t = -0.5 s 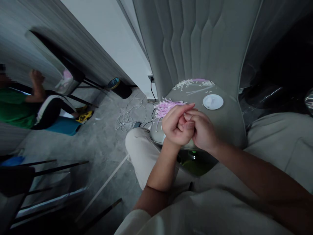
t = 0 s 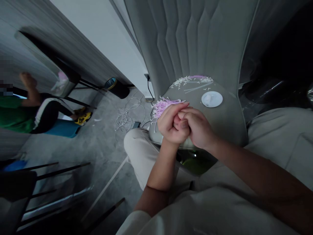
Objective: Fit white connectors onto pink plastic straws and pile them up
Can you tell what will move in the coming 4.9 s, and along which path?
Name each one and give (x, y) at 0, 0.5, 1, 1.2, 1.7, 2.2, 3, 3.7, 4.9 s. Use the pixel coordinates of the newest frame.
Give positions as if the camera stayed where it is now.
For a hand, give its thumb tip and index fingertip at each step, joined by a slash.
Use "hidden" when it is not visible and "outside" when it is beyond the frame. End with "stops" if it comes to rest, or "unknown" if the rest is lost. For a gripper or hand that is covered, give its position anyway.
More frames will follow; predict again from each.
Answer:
long white straw with connector: hidden (186, 104) (178, 115) (173, 121) (209, 127) (214, 123) stops
left hand: (182, 122)/(189, 105) (179, 112)/(185, 98) (177, 117)/(178, 114) (166, 118)/(167, 117) (198, 130)/(199, 131) (160, 134)/(161, 129) (129, 133)/(130, 133) (145, 113)/(143, 111) (194, 76)/(191, 78)
right hand: (177, 114)/(183, 125) (179, 113)/(185, 120) (181, 119)/(183, 124) (183, 122)/(182, 128) (219, 126)/(218, 127) (260, 95)/(255, 99) unknown

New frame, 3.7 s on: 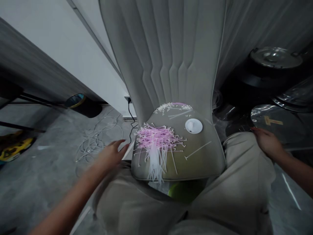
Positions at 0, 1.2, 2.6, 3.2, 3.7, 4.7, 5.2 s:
white plastic straw: (174, 163) (174, 163) (174, 163) (174, 163) (174, 163) (195, 155) (198, 153)
left hand: (129, 145)/(126, 141) (177, 104)/(173, 104) (190, 150)/(188, 152) (196, 152)/(191, 151) (194, 152)/(190, 152) (194, 159)/(190, 158) (196, 156)/(191, 155)
right hand: (254, 130)/(247, 129) (247, 126)/(243, 129) stops

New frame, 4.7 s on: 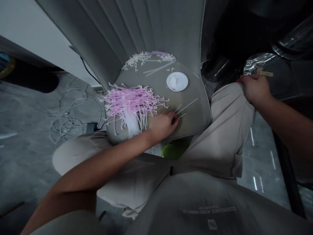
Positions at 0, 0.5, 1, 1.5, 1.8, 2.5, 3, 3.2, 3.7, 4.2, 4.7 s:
left hand: (178, 119)/(175, 119) (180, 117)/(176, 117) (170, 118)/(168, 112) (172, 121)/(172, 113) (170, 122)/(170, 115) (168, 127)/(168, 124) (171, 133)/(168, 128) (171, 132)/(168, 129) (172, 131)/(168, 128) (172, 131)/(168, 128) (172, 130)/(170, 125)
right hand: (242, 78)/(238, 79) (242, 77)/(239, 80) (245, 79)/(241, 80) (234, 87)/(228, 85) (191, 116)/(187, 112) (182, 121)/(178, 116) (182, 117)/(179, 116) stops

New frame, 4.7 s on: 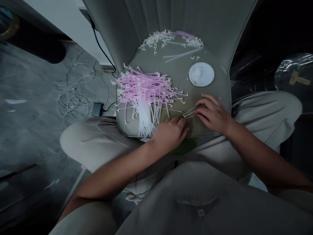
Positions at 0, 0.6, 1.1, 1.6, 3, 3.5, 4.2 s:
long white straw with connector: (197, 110) (197, 110) (201, 108) (196, 111) (207, 108) (207, 108) (211, 106)
white plastic straw: (191, 116) (191, 116) (197, 115) (197, 122) hidden hidden hidden
left hand: (187, 129)/(185, 123) (185, 124)/(184, 114) (189, 120)/(186, 120) (188, 126)/(187, 124) (182, 114)/(183, 110) (190, 112)/(186, 111) (191, 107)/(185, 107)
right hand: (198, 115)/(196, 115) (197, 115)/(197, 112) (211, 101)/(209, 106) (203, 116)/(199, 110) (201, 114)/(196, 112) (199, 114)/(196, 114) (204, 113)/(200, 114)

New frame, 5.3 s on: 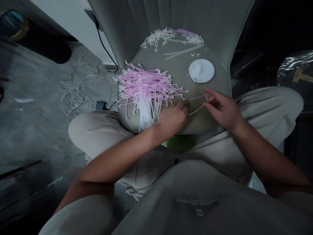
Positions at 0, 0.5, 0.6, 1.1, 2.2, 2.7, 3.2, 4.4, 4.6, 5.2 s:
pink plastic straw: (207, 99) (228, 89) (237, 89) (286, 84) hidden hidden hidden hidden hidden hidden
long white straw with connector: (196, 111) (208, 109) (209, 110) (224, 131) hidden hidden hidden hidden hidden hidden
left hand: (187, 117)/(185, 114) (188, 115)/(190, 116) (191, 116)/(192, 116) (214, 143)/(214, 142) unknown
right hand: (204, 104)/(202, 92) (227, 85)/(225, 73) (231, 82)/(232, 71) (265, 81)/(254, 76) unknown

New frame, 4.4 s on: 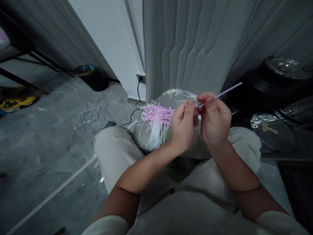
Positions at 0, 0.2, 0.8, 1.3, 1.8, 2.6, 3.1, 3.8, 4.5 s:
pink plastic straw: (221, 94) (211, 93) (214, 97) (219, 98) (217, 101) (220, 101) (227, 90) (216, 92) (209, 94)
right hand: (206, 98)/(195, 102) (198, 99)/(191, 106) (201, 99)/(195, 106) (202, 99)/(195, 106) (198, 101)/(191, 97) (202, 100)/(193, 103) (210, 96)/(205, 112) (209, 95)/(203, 101) (198, 100)/(196, 104)

